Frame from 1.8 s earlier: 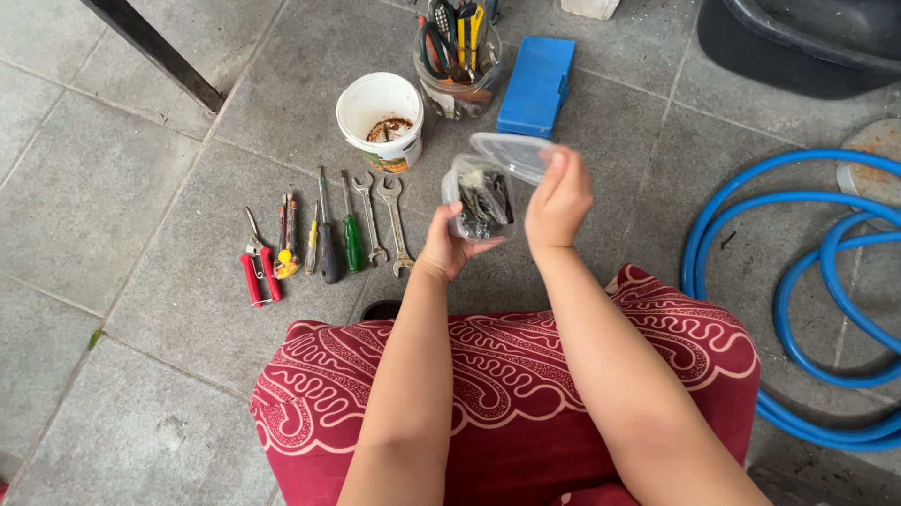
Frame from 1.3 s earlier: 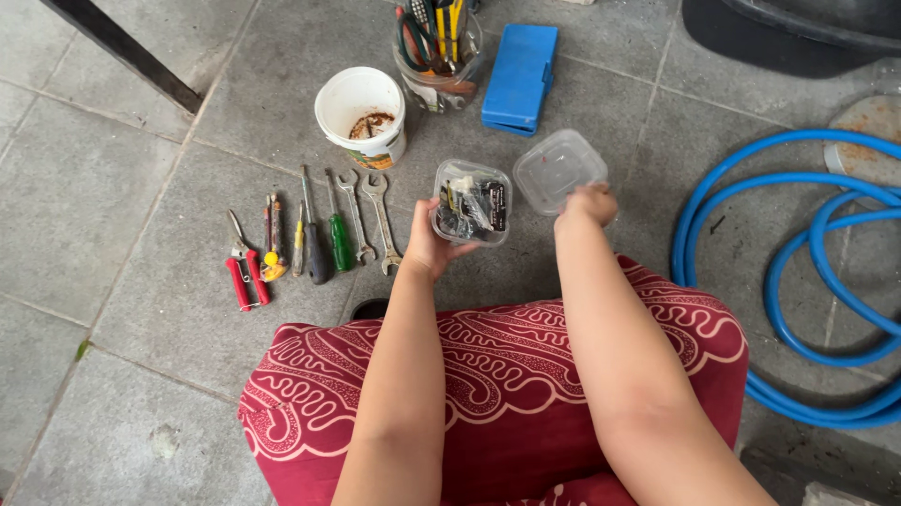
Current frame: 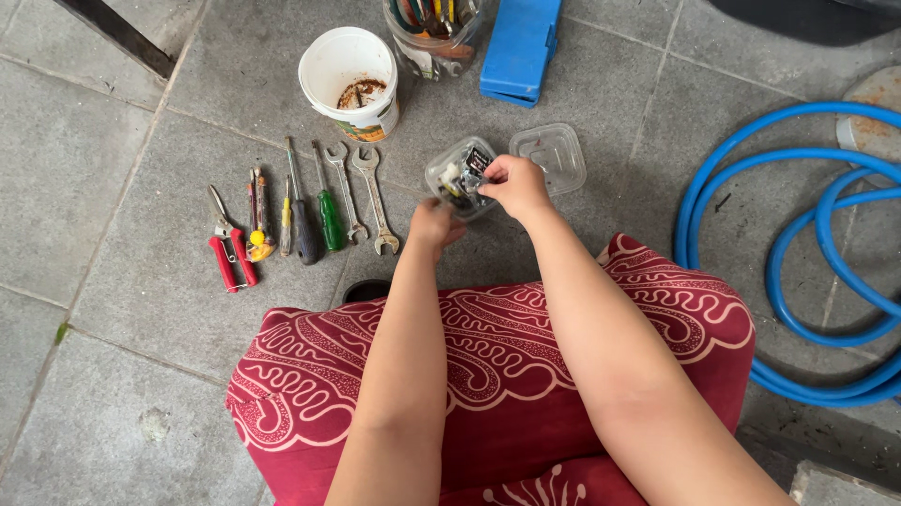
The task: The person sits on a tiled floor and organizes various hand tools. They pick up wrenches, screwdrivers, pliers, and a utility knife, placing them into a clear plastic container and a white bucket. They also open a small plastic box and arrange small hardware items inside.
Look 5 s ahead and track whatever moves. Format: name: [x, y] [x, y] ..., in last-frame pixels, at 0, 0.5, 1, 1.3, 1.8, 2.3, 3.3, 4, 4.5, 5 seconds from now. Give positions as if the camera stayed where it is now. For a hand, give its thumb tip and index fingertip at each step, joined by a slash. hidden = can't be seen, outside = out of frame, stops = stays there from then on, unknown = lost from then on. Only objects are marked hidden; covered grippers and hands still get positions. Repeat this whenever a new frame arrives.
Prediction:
black-label screw packet: [473, 169] [471, 168] [479, 174] [493, 169] [521, 216] stops
black-label screw packet: hidden hidden hidden hidden [483, 181] [477, 182] [472, 152] stops
left hand: [448, 202]/[439, 199] [459, 184]/[456, 169] [464, 189]/[463, 167] [461, 192]/[457, 169] [436, 193]/[435, 184] [436, 191]/[435, 185] [444, 168]/[453, 158] [458, 169]/[457, 160] stops
right hand: [482, 190]/[486, 177] [480, 194]/[485, 171] [492, 173]/[486, 166] [506, 167]/[497, 163] [523, 185]/[535, 182] [482, 203]/[491, 189] [493, 156]/[486, 152] [486, 156]/[478, 148] [488, 152]/[481, 148] [490, 145]/[486, 145]

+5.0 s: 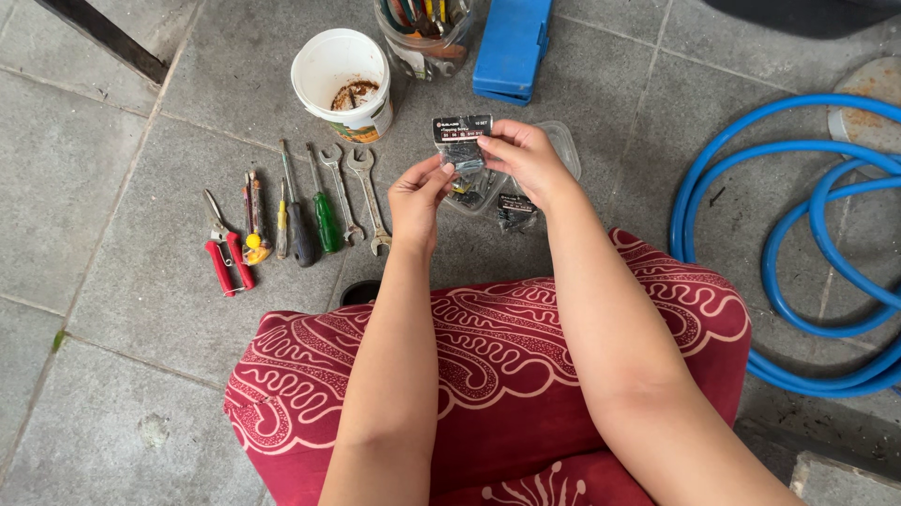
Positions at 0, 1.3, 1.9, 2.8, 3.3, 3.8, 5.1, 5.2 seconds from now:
black-label screw packet: [462, 143] [461, 149] [495, 163] [543, 182] stops
knotted clear bag of screws: hidden hidden [471, 166] [460, 165] [464, 146] [456, 149] hidden hidden
left hand: [449, 169]/[445, 156] [445, 168]/[433, 145] [410, 161]/[412, 161] [414, 164]/[417, 164] [446, 172]/[444, 161] [439, 166]/[423, 151] [404, 169]/[413, 172] [404, 169]/[413, 172]
right hand: [482, 140]/[477, 141] [487, 128]/[477, 134] [503, 164]/[502, 152] [473, 187]/[470, 174] [490, 142]/[483, 135] [484, 142]/[480, 128] [477, 204]/[474, 183] [478, 202]/[474, 184]

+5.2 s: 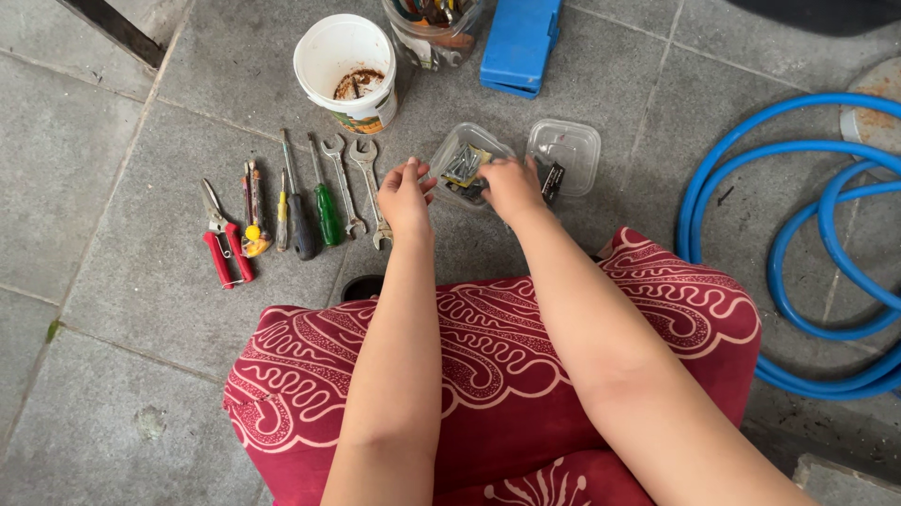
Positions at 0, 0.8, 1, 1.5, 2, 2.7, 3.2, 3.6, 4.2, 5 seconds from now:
clear plastic bag of nails: [465, 164] [468, 141] [466, 144] [471, 147] [467, 147] [454, 145] [454, 144] [452, 144] [528, 197] [506, 198]
left hand: [410, 160]/[419, 163] [428, 162]/[430, 160] [451, 164]/[447, 153] [453, 164]/[442, 159] [434, 154]/[436, 152] [449, 163]/[438, 150] [450, 161]/[441, 150] [445, 159]/[440, 148] [429, 159]/[427, 159] [419, 160]/[422, 163]
right hand: [484, 195]/[480, 177] [491, 145]/[492, 148] [493, 137]/[491, 143] [500, 130]/[491, 135] [503, 124]/[497, 129] [494, 134]/[486, 119] [493, 136]/[489, 119] [495, 131]/[486, 118] [527, 157]/[525, 159] [478, 180]/[477, 176]

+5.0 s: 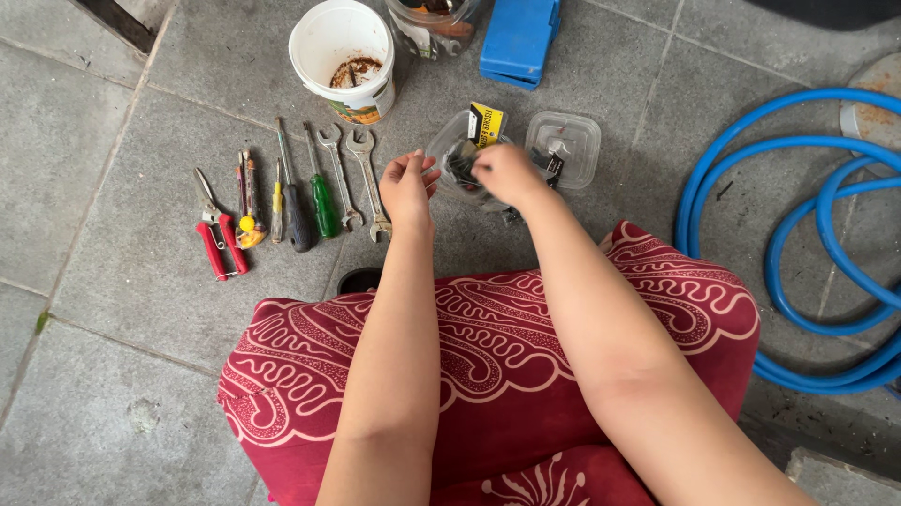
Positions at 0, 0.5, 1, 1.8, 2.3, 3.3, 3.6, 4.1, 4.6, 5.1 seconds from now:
grey-label hardware packet: [462, 163] [463, 160] [462, 154] [538, 170] [570, 154] stops
yellow-label screw packet: [484, 129] [484, 129] [484, 129] [484, 129] [487, 126] [480, 149] [470, 138] [469, 142] [469, 154] [457, 141]
left hand: [417, 152]/[420, 156] [420, 154]/[423, 157] [423, 154]/[424, 158] [425, 155]/[428, 158] [462, 175]/[455, 173] [449, 167]/[444, 167] [448, 156]/[449, 147] [430, 143]/[444, 153] [438, 147]/[451, 156] [430, 141]/[439, 146]
right hand: [476, 175]/[474, 171] [494, 154]/[494, 147] [479, 190]/[464, 186] [530, 141]/[534, 151] [499, 144]/[494, 132] [496, 148]/[491, 142] [497, 131]/[490, 124] [491, 129]/[485, 115] [496, 118]/[482, 121] [484, 146]/[484, 131]

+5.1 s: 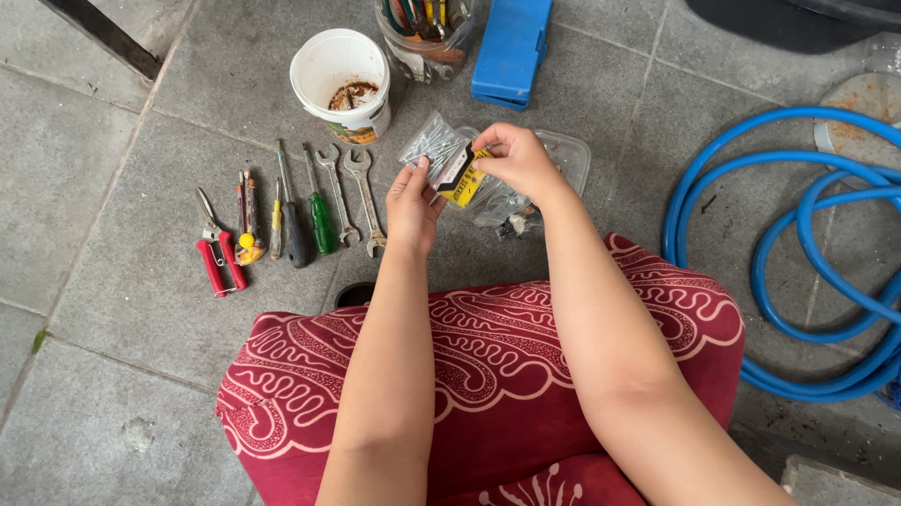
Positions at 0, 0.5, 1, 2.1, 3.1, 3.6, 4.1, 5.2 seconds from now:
yellow-label screw packet: [448, 162] [462, 149] [472, 145] [541, 193] stops
tiny clear hardware packet: hidden hidden hidden [468, 190] [470, 157] [460, 174] [454, 171] hidden
left hand: [423, 160]/[431, 165] [442, 170]/[439, 165] [447, 173]/[442, 166] [472, 226]/[466, 213] [455, 199]/[448, 195] [445, 170]/[450, 171] [439, 167]/[445, 174] [387, 172]/[414, 176]
right hand: [475, 164]/[475, 150] [494, 128]/[495, 111] [507, 114]/[499, 107] [479, 206]/[466, 199] [480, 169]/[477, 160] [470, 172]/[469, 158] [463, 177]/[459, 174] [474, 201]/[458, 199]

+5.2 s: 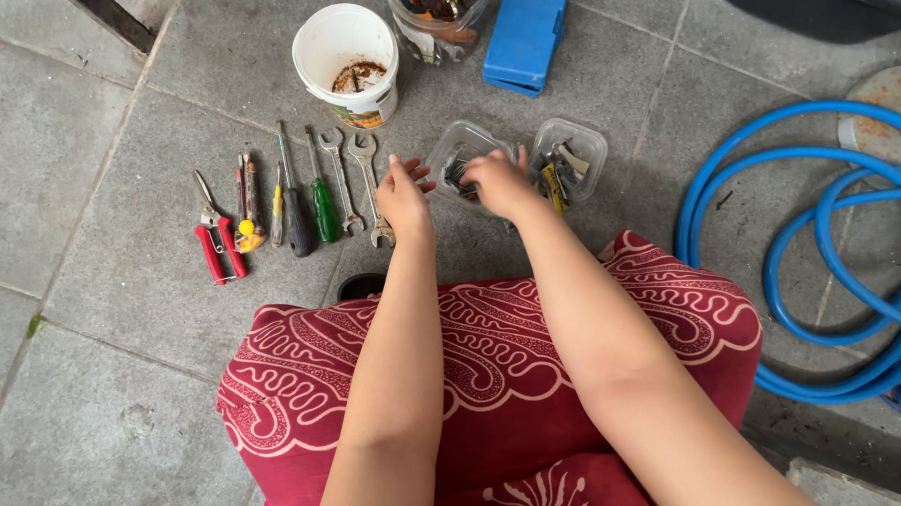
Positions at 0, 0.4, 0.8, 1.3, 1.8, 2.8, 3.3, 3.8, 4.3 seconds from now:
left hand: [392, 157]/[419, 161] [391, 155]/[419, 159] [394, 155]/[420, 160] [395, 155]/[422, 160] [439, 179]/[439, 172] [437, 183]/[438, 175] [434, 180]/[433, 175] [426, 177]/[429, 171] [427, 184]/[427, 177]
right hand: [480, 188]/[463, 186] [476, 187]/[468, 185] [463, 199]/[451, 195] [481, 166]/[477, 163] [509, 156]/[504, 151] [469, 170]/[473, 167] [624, 39]/[552, 19] [491, 133]/[480, 129] [460, 196]/[441, 181]

